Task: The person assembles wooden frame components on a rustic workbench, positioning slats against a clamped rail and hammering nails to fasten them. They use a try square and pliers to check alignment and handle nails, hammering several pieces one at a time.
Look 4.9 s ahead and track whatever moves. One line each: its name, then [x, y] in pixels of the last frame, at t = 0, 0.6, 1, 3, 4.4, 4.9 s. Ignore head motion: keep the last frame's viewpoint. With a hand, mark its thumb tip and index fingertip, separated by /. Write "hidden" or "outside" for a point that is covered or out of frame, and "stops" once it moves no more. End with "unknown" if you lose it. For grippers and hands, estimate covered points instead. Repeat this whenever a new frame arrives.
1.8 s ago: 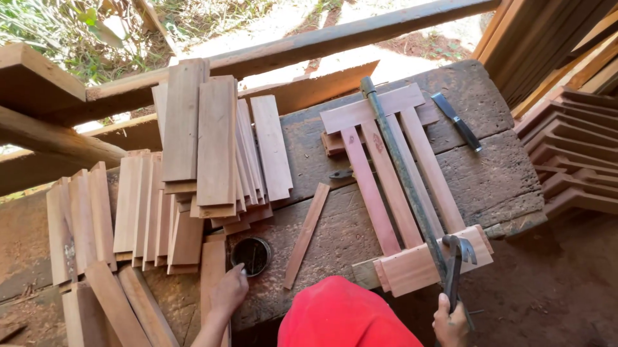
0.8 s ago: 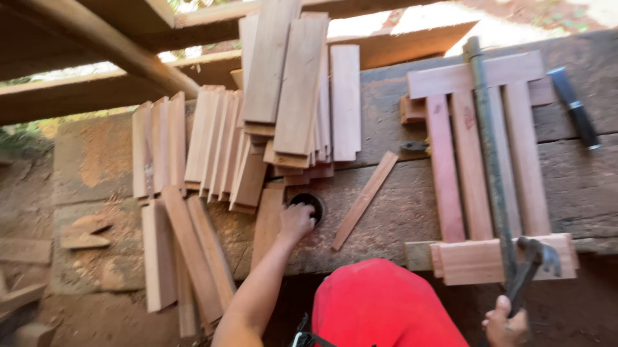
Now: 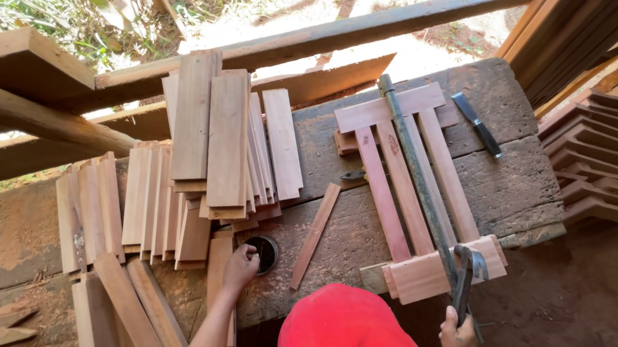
claw hammer: [464, 286] [459, 289] [453, 302] hidden hidden hidden
metal try square: hidden hidden hidden outside outside [364, 213]
left hand: [255, 257]/[253, 252] [264, 254]/[265, 248] [270, 258]/[270, 251] outside outside [370, 256]/[369, 257]

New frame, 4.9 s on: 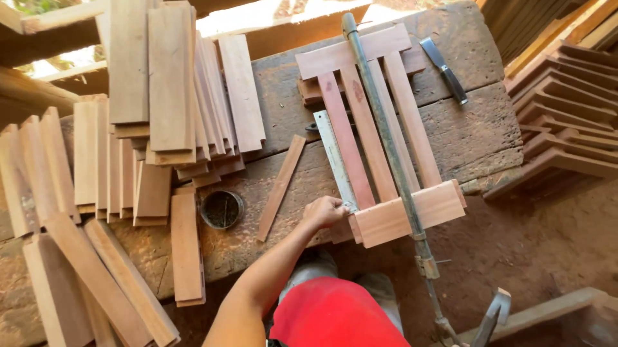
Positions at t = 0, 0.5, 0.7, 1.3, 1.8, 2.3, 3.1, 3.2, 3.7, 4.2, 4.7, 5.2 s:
claw hammer: hidden [465, 272] [460, 242] [422, 234] [419, 238] [415, 241] [421, 226] [419, 230] [414, 226] [466, 207] [381, 201] [354, 195]
metal try square: [339, 172] [349, 157] [349, 151] [318, 155] [282, 156] [285, 150] stops
left hand: [344, 211]/[344, 212] [353, 201]/[347, 207] [352, 194]/[345, 200] [309, 188]/[306, 185] [272, 180]/[271, 178] [236, 205]/[238, 201] [236, 190]/[243, 186] [269, 178]/[278, 177] [308, 111]/[313, 108] [278, 180]/[277, 175] [266, 218]/[267, 214] [263, 251]/[261, 245]

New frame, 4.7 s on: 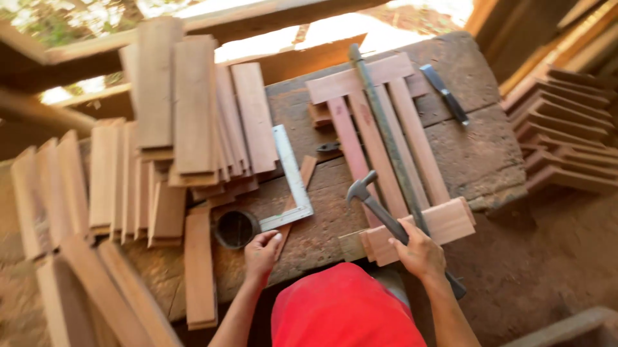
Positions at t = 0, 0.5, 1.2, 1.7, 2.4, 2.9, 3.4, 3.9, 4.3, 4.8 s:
claw hammer: [399, 230] [373, 216] [377, 223] stops
yellow and black pliers: [330, 147] [330, 147] [335, 137] [361, 132] [351, 213] [355, 209] [348, 213] [346, 225] [341, 225] [331, 229]
small nail: hidden hidden hidden [242, 220] [318, 198] [327, 209] hidden hidden hidden hidden
left hand: [276, 238]/[277, 234] [269, 272]/[267, 265] [256, 343]/[253, 338] [242, 229]/[247, 224] [316, 204]/[321, 204] [327, 220]/[334, 217] [325, 231]/[327, 229] [342, 229]/[336, 223] [336, 224]/[332, 228] [310, 222]/[312, 247]
right hand: [395, 243]/[402, 220] [374, 213]/[381, 201] [343, 141]/[339, 131] [389, 112]/[379, 101] [338, 234]/[332, 216] [347, 232]/[347, 229] [338, 233]/[328, 217] [342, 246]/[337, 221] [342, 240]/[340, 221] [335, 244]/[341, 232]

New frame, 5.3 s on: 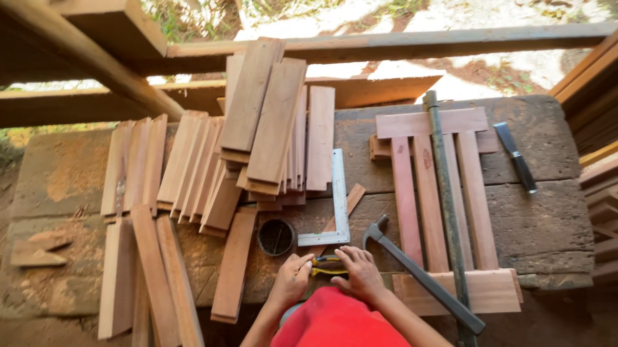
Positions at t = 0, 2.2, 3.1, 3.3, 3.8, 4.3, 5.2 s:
claw hammer: [422, 276] [430, 220] [420, 169] [428, 166] [424, 165] [415, 170] [411, 171]
yellow and black pliers: [322, 265] [300, 250] stops
left hand: [307, 264]/[313, 257] [396, 138]/[394, 139] [396, 138]/[396, 137] [392, 135]/[394, 132] [375, 133]/[370, 127] stops
right hand: [339, 276]/[340, 249] [425, 239]/[428, 232] [419, 183]/[424, 175] [424, 181]/[432, 172] [419, 181]/[427, 173] [415, 182]/[419, 176] [411, 181]/[418, 176]

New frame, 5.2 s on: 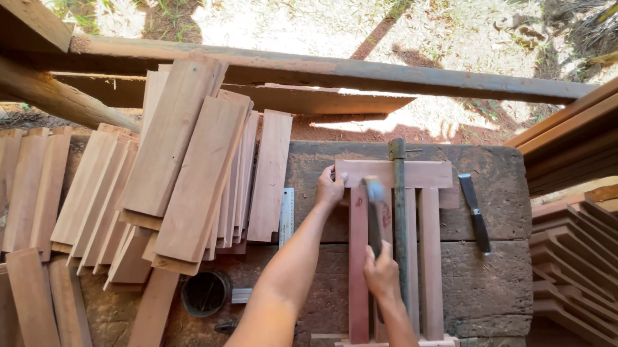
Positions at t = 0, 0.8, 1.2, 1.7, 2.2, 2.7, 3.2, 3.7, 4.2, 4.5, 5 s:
claw hammer: [375, 241] [378, 248] [367, 298] outside outside stops
yellow and black pliers: [229, 325] [229, 325] [229, 325] [229, 325] [229, 325] [229, 325] [250, 346] outside outside outside outside
small nail: hidden hidden hidden hidden hidden hidden hidden [242, 323] outside outside outside
left hand: [342, 175]/[337, 167] [338, 174]/[323, 164] [331, 299]/[335, 296] [263, 326]/[264, 319] [194, 322]/[195, 311] [219, 294]/[222, 290] [213, 307]/[213, 293] [234, 320]/[233, 311] outside outside outside
right hand: [372, 250]/[381, 242] [371, 250]/[379, 244] [361, 295]/[372, 277] outside/[365, 338] outside/[331, 334] outside/[289, 332] [284, 336]/[277, 316] outside outside/[282, 343] outside outside

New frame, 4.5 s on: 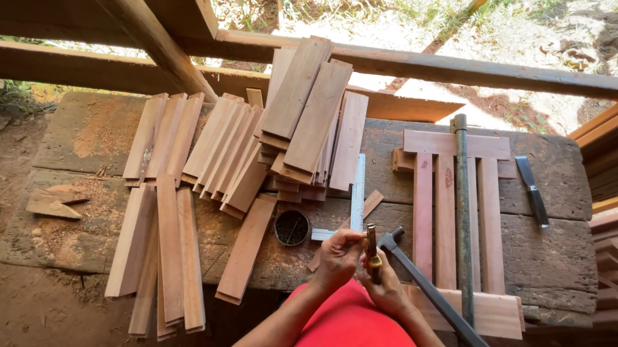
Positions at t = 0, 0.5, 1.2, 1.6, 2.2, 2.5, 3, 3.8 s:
yellow and black pliers: [373, 258] [381, 263] [393, 265] [393, 272] [397, 287] [392, 281] [363, 272] [355, 276]
left hand: [365, 244]/[364, 239] [365, 247]/[368, 246] [375, 257]/[376, 256] [385, 287]/[385, 281] [389, 300]/[392, 291] [382, 294]/[386, 279] [358, 253]/[356, 256] [343, 258]/[335, 277]
right hand: [359, 276]/[363, 251] [371, 276]/[375, 248] [372, 287]/[383, 253] [365, 287]/[383, 253] [377, 285]/[395, 267] [374, 288]/[386, 265] [366, 296]/[372, 261] [351, 292]/[362, 288]

